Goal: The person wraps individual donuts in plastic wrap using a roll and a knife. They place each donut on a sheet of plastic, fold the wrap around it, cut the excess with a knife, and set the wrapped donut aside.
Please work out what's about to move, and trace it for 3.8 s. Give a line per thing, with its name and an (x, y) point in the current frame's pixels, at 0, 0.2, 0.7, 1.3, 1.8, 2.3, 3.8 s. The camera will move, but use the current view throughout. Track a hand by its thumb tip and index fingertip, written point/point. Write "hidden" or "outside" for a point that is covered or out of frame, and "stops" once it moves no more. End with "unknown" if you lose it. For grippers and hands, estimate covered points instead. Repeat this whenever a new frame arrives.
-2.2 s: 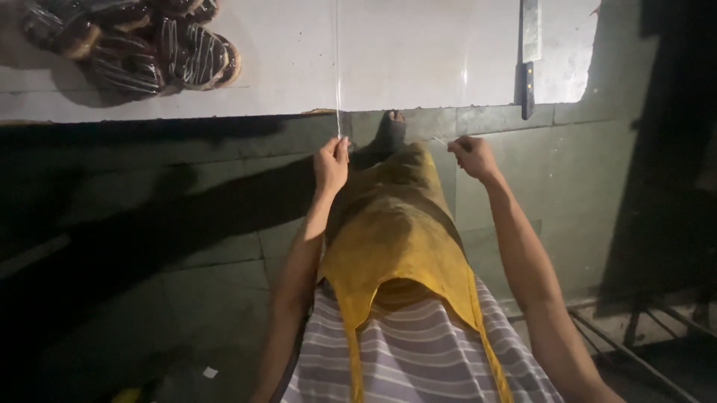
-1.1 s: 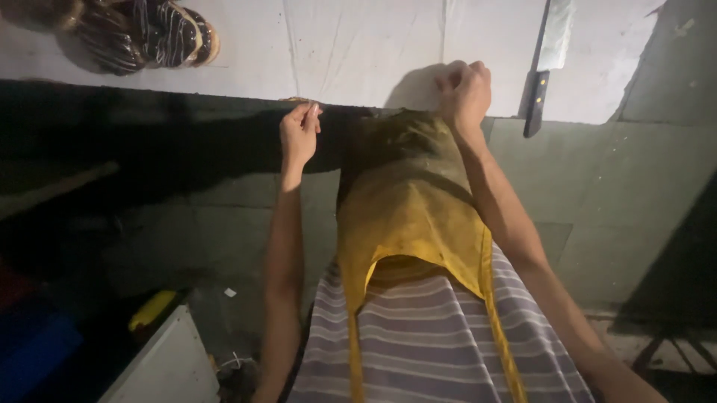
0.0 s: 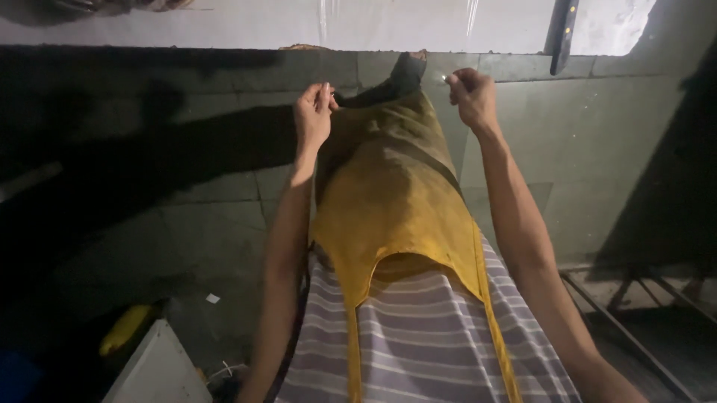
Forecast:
chocolate-glazed donut: hidden hidden hidden hidden outside (663, 23) outside
clear plastic wrap sheet: (394, 31) (395, 29) outside outside outside outside outside
left hand: (328, 86)/(334, 93) (326, 87)/(332, 92) (313, 105)/(318, 108) (299, 118)/(302, 119) (307, 115)/(309, 118) (330, 99)/(334, 104) (332, 83)/(337, 88)
right hand: (450, 78)/(450, 82) (448, 81)/(447, 84) (467, 86)/(469, 86) outside outside outside (407, 53)/(428, 23)

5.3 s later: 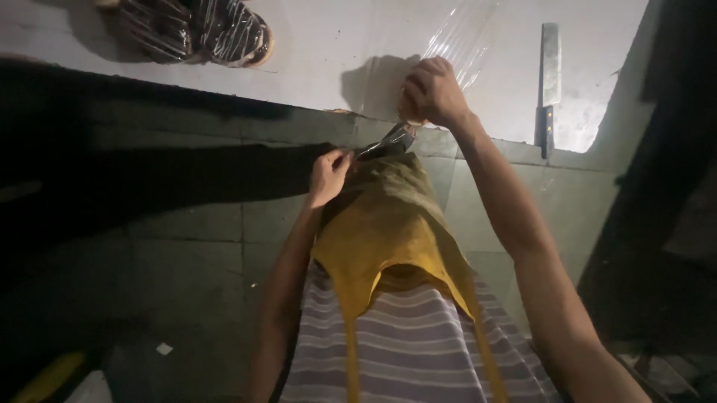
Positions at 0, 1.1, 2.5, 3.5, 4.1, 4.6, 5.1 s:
chocolate-glazed donut: (412, 101) (412, 85) (395, 114) (395, 114) (395, 114) (412, 100) (413, 102)
broad knife with black handle: (549, 87) (549, 87) (530, 81) (488, 90) (540, 72) (539, 88) (539, 88)
clear plastic wrap sheet: (439, 56) (434, 28) (405, 36) (407, 52) (411, 33) (417, 30) (411, 29)
left hand: (351, 154)/(354, 159) (391, 95)/(404, 72) (349, 79)/(352, 35) (346, 92)/(348, 41) (364, 101)/(368, 48) (395, 121)/(430, 88) (404, 114)/(414, 75)
right hand: (407, 89)/(407, 84) (427, 83)/(425, 84) (529, 116)/(547, 87) (507, 103)/(504, 94) (504, 122)/(516, 112) (451, 103)/(449, 107) (398, 138)/(399, 107)

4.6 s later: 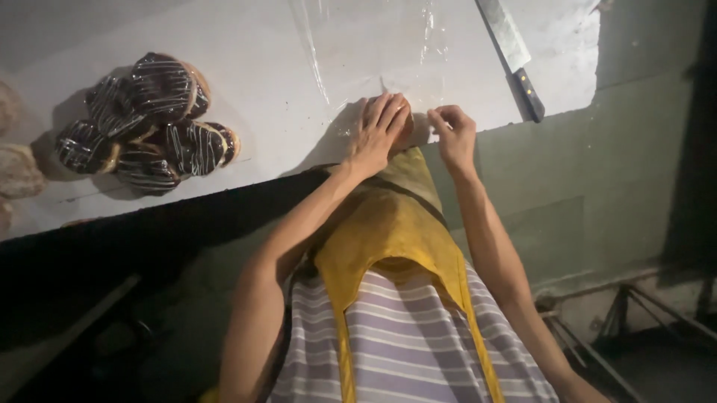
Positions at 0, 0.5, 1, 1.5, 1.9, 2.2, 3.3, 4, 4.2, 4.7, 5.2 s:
chocolate-glazed donut: (391, 121) (391, 126) (378, 141) (325, 177) (316, 188) (306, 206) (56, 52) (12, 18) (30, 38) stops
clear plastic wrap sheet: (375, 56) (367, 61) (362, 61) (362, 76) (359, 84) (298, 55) (298, 55) (298, 55) (298, 55) (298, 55) (330, 16)
left hand: (382, 143)/(405, 104) (388, 135)/(384, 101) (380, 164)/(375, 130) (342, 184)/(328, 162) (325, 200)/(315, 172) (314, 215)/(306, 182) (56, 31)/(43, 31) (106, 23)/outside (214, 33)/outside outside (312, 82)/(315, 71)
right hand: (431, 112)/(431, 116) (388, 160)/(379, 133) (391, 175)/(393, 144) (333, 203)/(326, 158) (321, 202)/(307, 167) (313, 219)/(297, 185) (343, 180)/(343, 168) (404, 133)/(408, 118) (409, 51)/(437, 8) outside outside

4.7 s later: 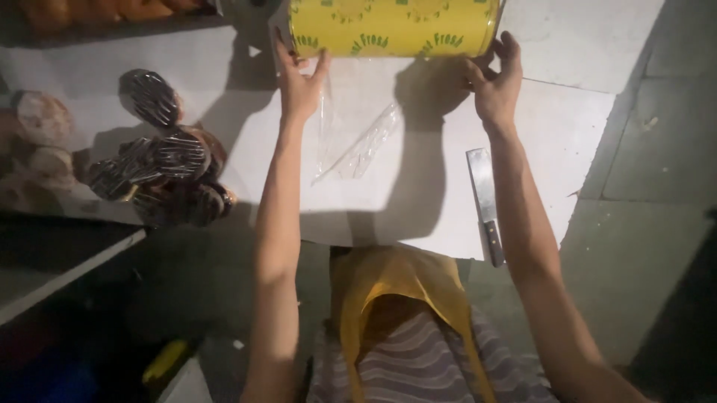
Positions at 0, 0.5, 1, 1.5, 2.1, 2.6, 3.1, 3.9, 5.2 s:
yellow plastic wrap roll: (392, 26) (369, 30) (316, 15) (316, 15) hidden hidden hidden hidden hidden
clear plastic wrap sheet: (356, 121) (378, 88) (388, 80) (393, 72) (374, 94) (364, 117) (346, 118) (358, 125) (358, 127)
left hand: (329, 55)/(277, 28) (357, 139)/(360, 130) (371, 144)/(377, 141) (372, 141)/(377, 138) (322, 148)/(328, 148) (338, 175)/(343, 175) (308, 158)/(324, 166) (363, 154)/(364, 145) (365, 164)/(362, 163)
right hand: (466, 61)/(497, 29) (445, 47)/(440, 34) (431, 80)/(413, 83) (428, 91)/(427, 107) (431, 126)/(437, 142) (403, 131)/(408, 129) (392, 134)/(394, 139) (384, 148)/(389, 151) (375, 153)/(371, 141)

